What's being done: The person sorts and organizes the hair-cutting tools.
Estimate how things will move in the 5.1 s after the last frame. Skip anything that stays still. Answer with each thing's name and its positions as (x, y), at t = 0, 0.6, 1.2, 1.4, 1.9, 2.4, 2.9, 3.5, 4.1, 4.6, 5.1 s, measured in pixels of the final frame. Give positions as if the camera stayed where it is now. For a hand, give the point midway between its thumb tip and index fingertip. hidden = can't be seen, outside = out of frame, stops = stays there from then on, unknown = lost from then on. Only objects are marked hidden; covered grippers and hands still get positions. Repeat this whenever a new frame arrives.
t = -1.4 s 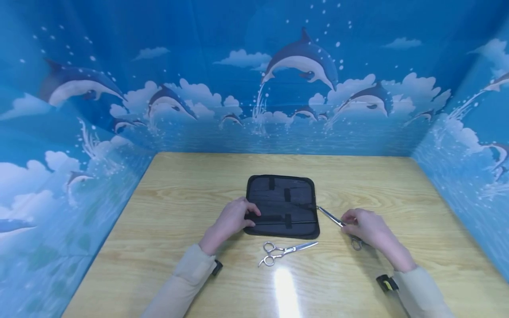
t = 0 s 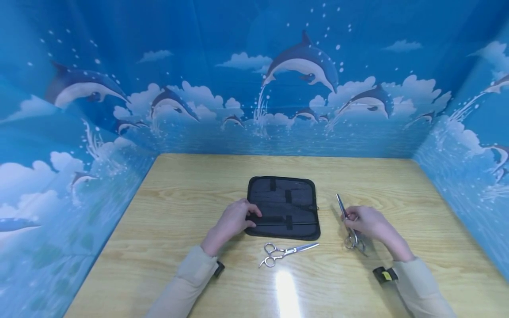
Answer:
silver thinning scissors: (348, 223) (337, 211) (317, 199) (314, 200) (306, 201) (305, 201) (300, 204) (300, 205) (290, 200) (262, 180) (251, 179)
right hand: (343, 222) (332, 202) (313, 192) (311, 192) (306, 196) (302, 198) (299, 204) (299, 205) (294, 205) (317, 186) (313, 188)

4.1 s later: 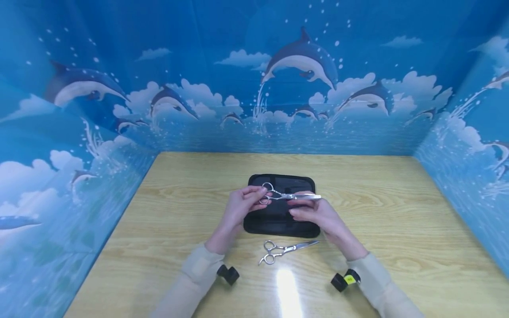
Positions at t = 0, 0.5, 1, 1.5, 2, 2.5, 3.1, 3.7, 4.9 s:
silver thinning scissors: (286, 196) (260, 177) (249, 176) (244, 182) (245, 181) (248, 182) (255, 183) (258, 183) (263, 187)
left hand: (266, 190) (239, 176) (229, 176) (224, 179) (226, 177) (230, 180) (236, 182) (239, 183) (243, 186)
right hand: (293, 203) (317, 184) (313, 186) (313, 187) (312, 187) (312, 188) (313, 188) (312, 187) (310, 192)

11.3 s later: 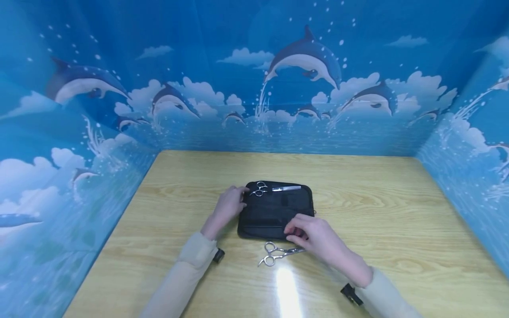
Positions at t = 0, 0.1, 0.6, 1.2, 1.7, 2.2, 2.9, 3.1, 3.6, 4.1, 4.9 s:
silver hair-cutting scissors: (287, 252) (287, 252) (286, 252) (286, 254) (287, 258) (291, 261) (297, 262) (298, 264) (292, 233) (289, 202) (286, 200)
left hand: (247, 197) (246, 198) (246, 199) (247, 199) (246, 198) (247, 198) (247, 198) (247, 199) (251, 190) (284, 204) (281, 207)
right hand: (287, 236) (285, 242) (283, 255) (283, 252) (290, 258) (291, 262) (296, 267) (296, 270) (287, 237) (289, 203) (291, 198)

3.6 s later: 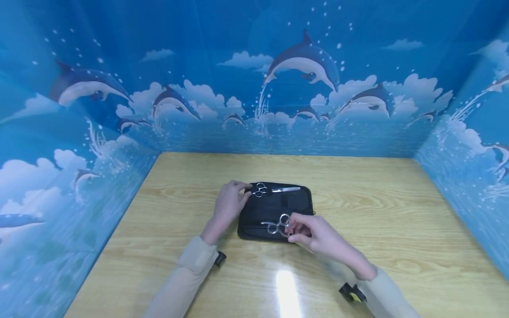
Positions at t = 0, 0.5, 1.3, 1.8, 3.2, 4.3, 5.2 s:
silver hair-cutting scissors: (292, 234) (288, 203) (286, 201) (279, 212) (279, 221) (319, 200) (313, 203)
left hand: (251, 191) (284, 204) (280, 207) (270, 216) (271, 223) (245, 200) (245, 205)
right hand: (287, 237) (288, 203) (290, 198) (298, 200) (295, 220) (335, 201) (326, 203)

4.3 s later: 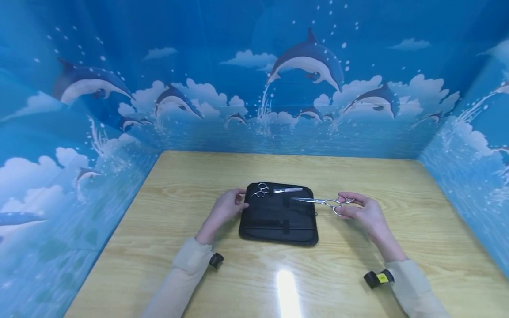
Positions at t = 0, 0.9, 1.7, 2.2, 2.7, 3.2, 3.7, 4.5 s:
silver hair-cutting scissors: (321, 201) (316, 204) (308, 204) (299, 202) (295, 201) (293, 201) (291, 201) (285, 201)
right hand: (337, 202) (328, 204) (320, 205) (316, 203) (312, 201) (309, 200) (307, 199) (299, 200)

